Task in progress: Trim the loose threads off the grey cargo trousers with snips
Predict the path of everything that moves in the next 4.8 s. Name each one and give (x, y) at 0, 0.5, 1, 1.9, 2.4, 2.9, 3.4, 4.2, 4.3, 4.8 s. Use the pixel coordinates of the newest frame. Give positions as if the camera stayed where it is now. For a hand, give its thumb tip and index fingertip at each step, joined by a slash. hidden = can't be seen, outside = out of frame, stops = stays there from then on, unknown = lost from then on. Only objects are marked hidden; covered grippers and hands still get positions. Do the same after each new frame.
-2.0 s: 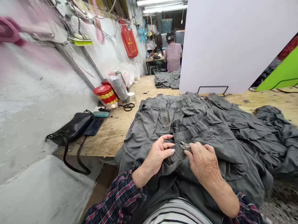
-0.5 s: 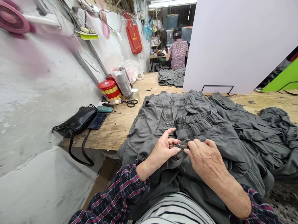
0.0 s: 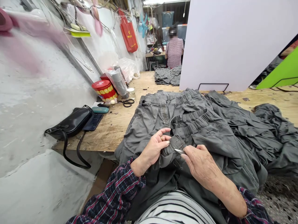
grey cargo trousers: (182, 163) (185, 161) (186, 159) (181, 161) (183, 161) (182, 160) (179, 156) (186, 160) (187, 163) (188, 161)
metal thread snips: (181, 152) (190, 147) (182, 158) (181, 146) (184, 148) (214, 142) (191, 166) (205, 152) (208, 143) (222, 153)
left hand: (173, 143)/(170, 130) (175, 146)/(174, 141) (171, 158)/(175, 162) (164, 124)/(163, 123) (170, 142)/(170, 141) (168, 138)/(167, 143) (153, 130)/(150, 131) (187, 136)/(185, 135) (192, 142)/(189, 142) (204, 155)/(205, 157)
right hand: (184, 154)/(186, 159) (181, 146)/(184, 150) (184, 160)/(185, 163) (176, 148)/(172, 144) (176, 149)/(174, 144) (202, 144)/(203, 157) (190, 170)/(185, 162) (200, 149)/(196, 148) (203, 144)/(201, 134) (209, 153)/(207, 152)

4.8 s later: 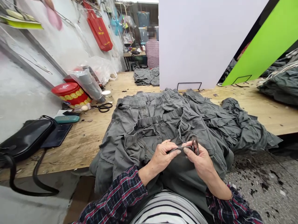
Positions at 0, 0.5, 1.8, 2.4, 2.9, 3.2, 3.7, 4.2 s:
grey cargo trousers: (168, 159) (172, 163) (171, 161) (170, 157) (176, 150) (166, 153) (168, 151) (178, 152)
metal thread snips: (195, 146) (209, 146) (187, 159) (185, 155) (182, 149) (205, 146) (203, 150) (205, 150)
left hand: (181, 150)/(182, 152) (180, 155)/(180, 155) (175, 156)/(181, 156) (178, 153)/(178, 157) (174, 151)/(174, 154) (148, 129)/(145, 130) (166, 124)/(166, 120) (186, 118)/(182, 123)
right hand: (185, 148)/(184, 147) (196, 145)/(197, 150) (188, 160)/(192, 167) (183, 155)/(186, 159) (185, 150)/(187, 158) (199, 145)/(203, 141) (200, 147)/(199, 143) (202, 148)/(201, 144)

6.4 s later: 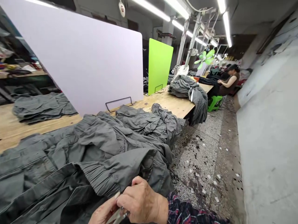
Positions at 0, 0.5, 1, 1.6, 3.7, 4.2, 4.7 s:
grey cargo trousers: (93, 187) (102, 184) (89, 190) (72, 219) (77, 215) (72, 217) (90, 221)
metal thread snips: (119, 216) (121, 215) (120, 209) (118, 202) (138, 152) (137, 151) (136, 153)
right hand: (121, 207)/(123, 205) (120, 213)/(121, 211) (128, 197)/(126, 215) (114, 201)/(119, 214) (135, 151)/(135, 150) (136, 151)/(134, 149) (134, 152)/(132, 149)

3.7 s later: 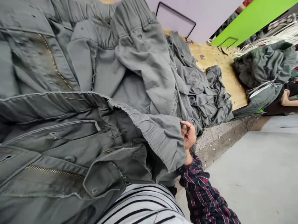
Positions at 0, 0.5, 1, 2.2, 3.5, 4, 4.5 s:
grey cargo trousers: (102, 156) (97, 154) (119, 177) (154, 221) outside (151, 222) (137, 203)
metal thread snips: (185, 131) (185, 129) (182, 130) (191, 208) (191, 175) (187, 184) (197, 185)
right hand: (183, 127)/(180, 123) (183, 128)/(180, 122) (183, 129)/(180, 122) (179, 205)/(191, 187) (198, 187)/(191, 172) (180, 197)/(184, 179) (191, 186)/(184, 178)

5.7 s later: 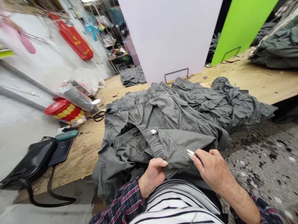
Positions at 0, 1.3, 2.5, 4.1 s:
grey cargo trousers: (161, 152) (151, 157) (145, 158) (143, 140)
metal thread snips: (193, 154) (173, 137) (180, 137) hidden
left hand: (166, 165)/(168, 163) (161, 147)/(159, 151) (121, 139)/(120, 129) (115, 142)/(118, 138)
right hand: (194, 157)/(199, 163) (172, 140)/(176, 141) (177, 140)/(173, 132) unknown

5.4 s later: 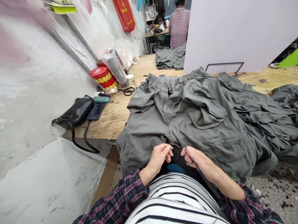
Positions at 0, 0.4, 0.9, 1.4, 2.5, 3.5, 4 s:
grey cargo trousers: (182, 124) (180, 121) (179, 122) (179, 122) (177, 130) (183, 134) (182, 133)
metal thread snips: (195, 164) (186, 154) (182, 155) (181, 154) (283, 166) outside (258, 156)
left hand: (172, 145)/(172, 149) (168, 142)/(170, 144) (171, 147)/(172, 150) (173, 148)/(173, 152) (172, 148)/(172, 145) (177, 156)/(173, 159) (178, 156)/(174, 157)
right hand: (186, 148)/(184, 157) (178, 144)/(178, 153) (175, 146)/(176, 155) (177, 145)/(178, 154) (263, 161)/(263, 161) (295, 161)/(291, 164) (261, 158)/(262, 159)

